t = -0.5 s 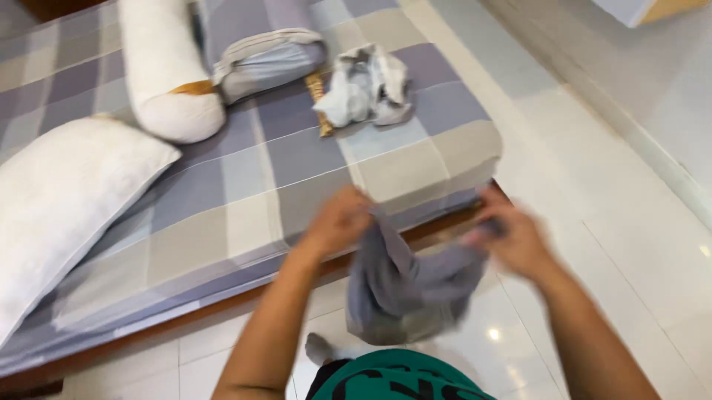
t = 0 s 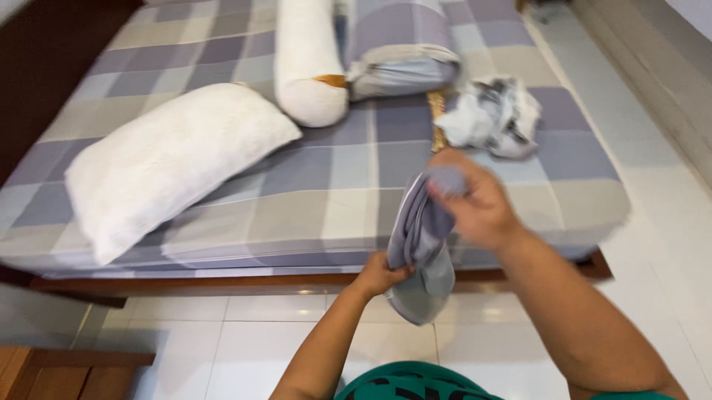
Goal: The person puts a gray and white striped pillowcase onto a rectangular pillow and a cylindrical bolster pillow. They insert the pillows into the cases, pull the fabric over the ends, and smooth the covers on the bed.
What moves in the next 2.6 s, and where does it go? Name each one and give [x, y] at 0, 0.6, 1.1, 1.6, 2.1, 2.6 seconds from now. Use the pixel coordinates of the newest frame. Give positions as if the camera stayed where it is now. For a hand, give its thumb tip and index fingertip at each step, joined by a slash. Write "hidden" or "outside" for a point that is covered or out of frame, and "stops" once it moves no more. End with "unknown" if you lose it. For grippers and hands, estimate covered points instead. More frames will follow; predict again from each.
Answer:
gray and purple checked pillowcase: [423, 244] [245, 196] [166, 120] [174, 161] [169, 155] [164, 147]
left hand: [413, 275]/[413, 264] [189, 168]/[198, 178] [21, 71]/[38, 82] [125, 187]/[110, 179] [82, 204]/[83, 192] [99, 204]/[93, 187]
right hand: [434, 190]/[432, 172] [297, 100]/[308, 101] outside/[251, 1] [239, 176]/[254, 170] [263, 157]/[258, 152] [231, 168]/[235, 143]

